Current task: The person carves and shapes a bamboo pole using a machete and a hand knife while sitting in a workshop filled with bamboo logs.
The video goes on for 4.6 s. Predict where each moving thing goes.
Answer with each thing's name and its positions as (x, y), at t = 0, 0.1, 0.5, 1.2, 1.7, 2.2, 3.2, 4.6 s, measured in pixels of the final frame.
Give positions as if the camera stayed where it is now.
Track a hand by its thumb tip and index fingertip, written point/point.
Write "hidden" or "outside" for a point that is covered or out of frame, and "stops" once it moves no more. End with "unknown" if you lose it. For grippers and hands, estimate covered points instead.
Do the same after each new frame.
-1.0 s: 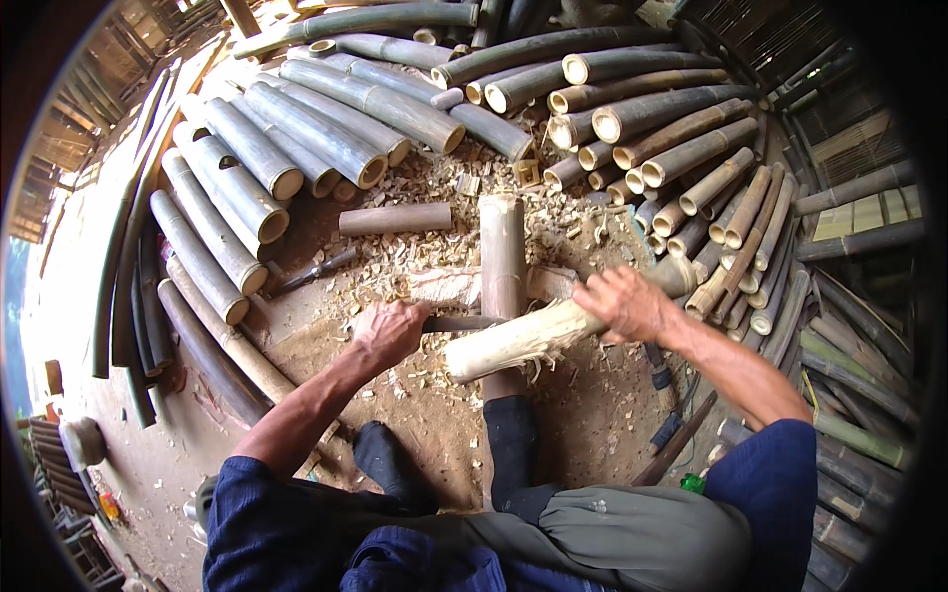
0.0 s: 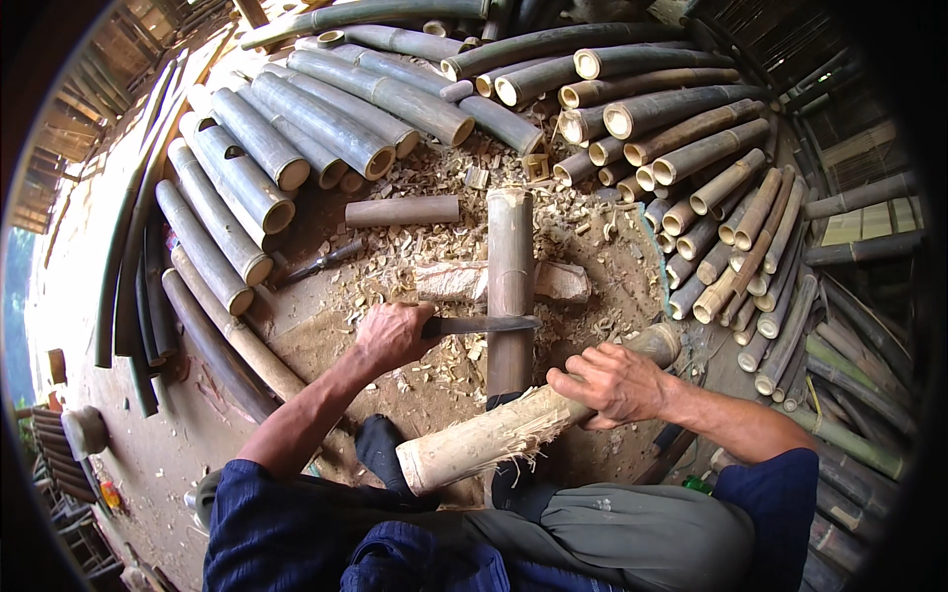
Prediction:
machete: (471, 324) (471, 323) (467, 319) (464, 319) (476, 319) (467, 316) (434, 214) (456, 268)
frayed pale bamboo mallet: (541, 413) (541, 412) (573, 321) (568, 321) (566, 395) (561, 338) (599, 380) (549, 287)
left hand: (440, 335)/(420, 326) (438, 332)/(419, 326) (422, 314)/(418, 317) (418, 316)/(415, 317) (420, 314)/(417, 316) (417, 314)/(415, 309) (424, 245)/(410, 262) (436, 278)/(410, 273)
right hand: (593, 424)/(553, 374) (594, 424)/(555, 373) (595, 343)/(578, 299) (592, 340)/(576, 306) (580, 341)/(569, 326) (590, 340)/(576, 309) (576, 419)/(601, 395) (555, 322)/(570, 271)

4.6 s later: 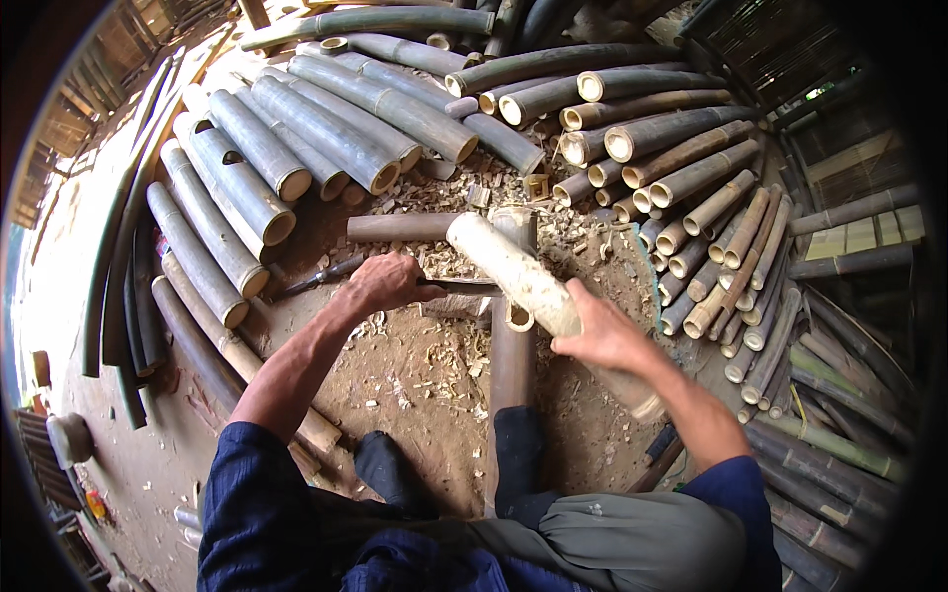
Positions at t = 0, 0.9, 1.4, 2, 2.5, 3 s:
machete: (456, 286) (458, 302) (458, 328) stops
frayed pale bamboo mallet: (551, 306) (603, 277) (594, 307) (547, 378) (550, 346) (536, 392)
left hand: (437, 295)/(409, 289) (434, 311)/(412, 304) (423, 337)/(413, 325) (406, 323)/(402, 326) (405, 320)/(405, 316) (407, 316)/(408, 313)
right hand: (558, 341)/(571, 291) (604, 330)/(614, 266) (593, 357)/(603, 301) (581, 372)/(558, 333) (573, 367)/(553, 320) (565, 377)/(540, 339)

